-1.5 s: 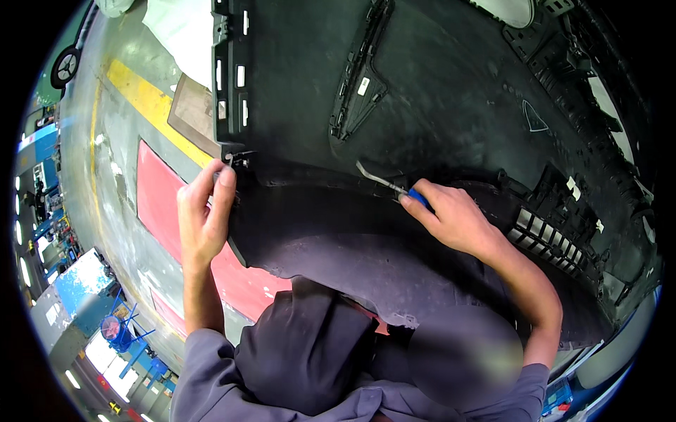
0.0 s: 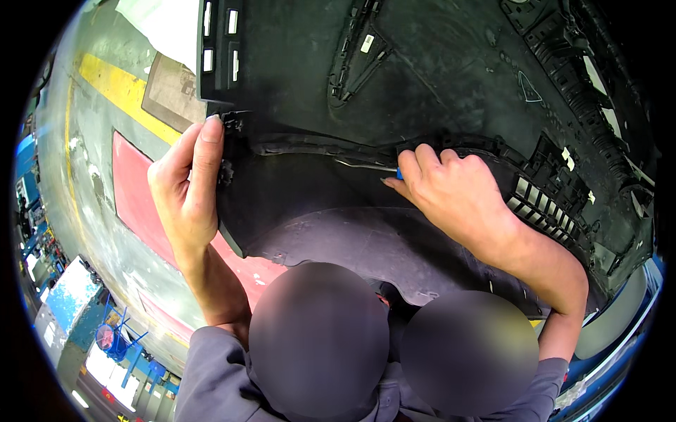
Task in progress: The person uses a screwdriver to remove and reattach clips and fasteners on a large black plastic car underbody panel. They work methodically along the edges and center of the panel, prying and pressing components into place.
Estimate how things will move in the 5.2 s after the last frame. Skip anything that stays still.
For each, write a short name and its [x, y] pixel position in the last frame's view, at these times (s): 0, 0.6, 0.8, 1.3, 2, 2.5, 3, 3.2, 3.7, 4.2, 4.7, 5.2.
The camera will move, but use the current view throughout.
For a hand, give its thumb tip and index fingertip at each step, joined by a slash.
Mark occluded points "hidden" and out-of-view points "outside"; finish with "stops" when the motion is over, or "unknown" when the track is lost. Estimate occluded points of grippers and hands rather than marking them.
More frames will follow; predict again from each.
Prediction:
blue-handled clip pry tool: [393, 171] [399, 183] [389, 182] [440, 208] [426, 193] [428, 192] [422, 197] [423, 198] [419, 200] [422, 199] [423, 199] [421, 183]
black plastic underbody panel: [370, 219] [372, 222] [372, 233] [378, 218] [404, 229] stops
left hand: [212, 122]/[211, 156] [240, 165]/[233, 176] [248, 178]/[237, 181] [218, 169]/[219, 148] [178, 170]/[197, 137] [180, 163]/[196, 138] [180, 163]/[196, 138] [180, 164]/[196, 139] [183, 164]/[199, 139] [182, 162]/[197, 138] [181, 162]/[200, 140] [212, 162]/[208, 142]
right hand: [398, 185]/[427, 179] [396, 194]/[427, 190] [386, 197]/[421, 196] [439, 222]/[469, 219] [431, 204]/[450, 198] [433, 203]/[450, 196] [440, 208]/[448, 196] [431, 206]/[448, 197] [426, 211]/[444, 200] [428, 211]/[447, 200] [428, 211]/[446, 199] [424, 197]/[448, 195]

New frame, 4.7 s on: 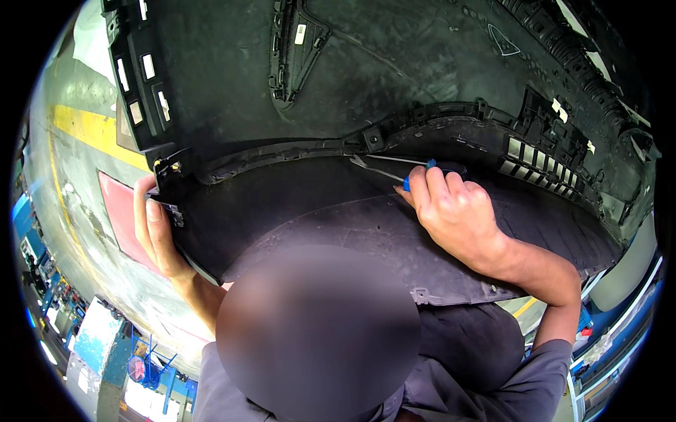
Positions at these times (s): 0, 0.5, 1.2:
blue-handled clip pry tool: [401, 180] [397, 164] [403, 169]
left hand: [144, 201]/[161, 173] [173, 193]/[169, 173] [199, 235]/[184, 196]
right hand: [410, 193]/[428, 177] [403, 178]/[429, 171] [405, 181]/[432, 182]

